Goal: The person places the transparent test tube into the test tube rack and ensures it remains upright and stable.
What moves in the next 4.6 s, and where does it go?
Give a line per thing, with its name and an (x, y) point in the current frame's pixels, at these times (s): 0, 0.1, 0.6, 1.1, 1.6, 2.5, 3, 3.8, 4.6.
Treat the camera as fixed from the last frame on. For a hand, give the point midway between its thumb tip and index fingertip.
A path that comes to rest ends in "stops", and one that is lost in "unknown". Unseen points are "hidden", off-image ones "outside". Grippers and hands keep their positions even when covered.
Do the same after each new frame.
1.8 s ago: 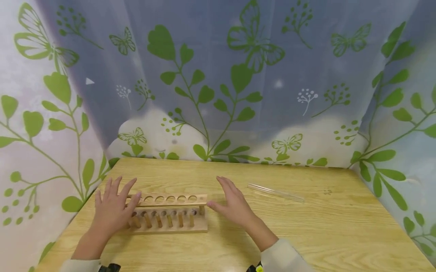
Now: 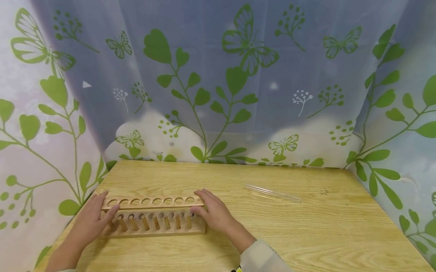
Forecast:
wooden test tube rack: (154, 215) (154, 214) (154, 214) (153, 215) (154, 214) (158, 216) (168, 218) (187, 220) (197, 220)
left hand: (119, 195) (119, 195) (120, 195) (120, 195) (120, 195) (125, 198) (132, 200) (147, 201) (158, 199)
right hand: (194, 196) (194, 195) (195, 195) (194, 195) (195, 195) (199, 197) (208, 198) (225, 201) (235, 201)

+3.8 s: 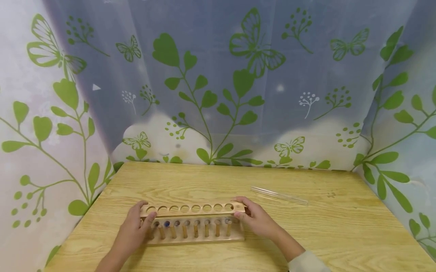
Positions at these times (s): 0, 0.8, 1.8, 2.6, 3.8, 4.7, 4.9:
wooden test tube rack: (194, 221) (204, 221) (225, 219) (239, 219) (239, 218) (250, 218) (252, 218)
left hand: (155, 202) (165, 200) (186, 196) (200, 199) (205, 201) (216, 199) (217, 200)
right hand: (232, 202) (242, 203) (261, 201) (276, 199) (273, 203) unknown

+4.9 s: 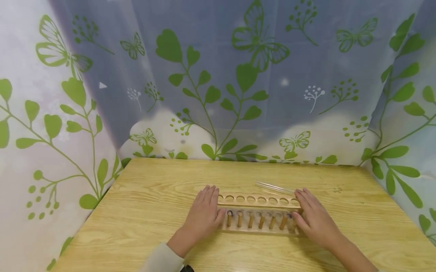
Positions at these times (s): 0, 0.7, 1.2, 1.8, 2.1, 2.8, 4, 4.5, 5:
wooden test tube rack: (256, 213) (264, 216) stops
left hand: (221, 195) (230, 197) stops
right hand: (289, 198) (298, 199) (298, 199) (294, 198) (293, 193) (289, 180) (291, 183) (285, 185) (277, 184)

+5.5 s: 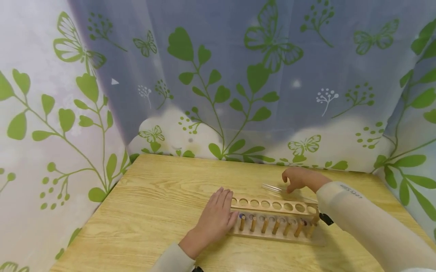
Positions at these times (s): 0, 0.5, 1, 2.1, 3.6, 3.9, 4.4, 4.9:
transparent test tube: (291, 193) (291, 193) (291, 193) (291, 193) (290, 194) (290, 193) (290, 188) (289, 181)

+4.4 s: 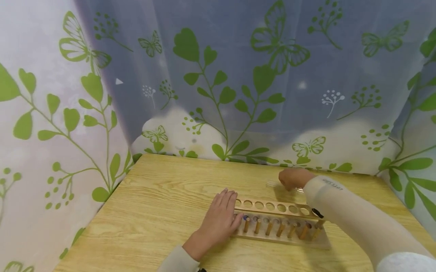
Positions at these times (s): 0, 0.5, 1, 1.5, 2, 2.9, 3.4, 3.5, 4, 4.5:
transparent test tube: (294, 190) (293, 183) (292, 168) (292, 169) (297, 169) (309, 170) (314, 169) (316, 170) (327, 178) (336, 185)
right hand: (284, 185) (281, 182) (279, 170) (281, 166) (284, 164) (300, 168) (305, 172) (306, 173) (316, 178) (330, 181)

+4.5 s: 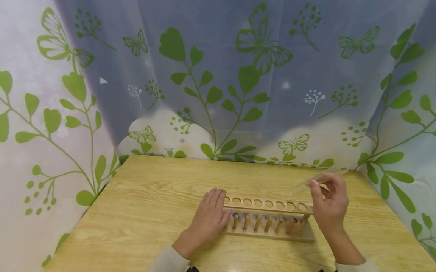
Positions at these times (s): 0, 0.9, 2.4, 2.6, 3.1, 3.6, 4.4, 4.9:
transparent test tube: (318, 180) (326, 180) (325, 185) (325, 185) (320, 185) (317, 187) (310, 196) (308, 198)
right hand: (312, 176) (318, 176) (317, 182) (317, 181) (315, 181) (312, 182) (307, 190) (305, 191)

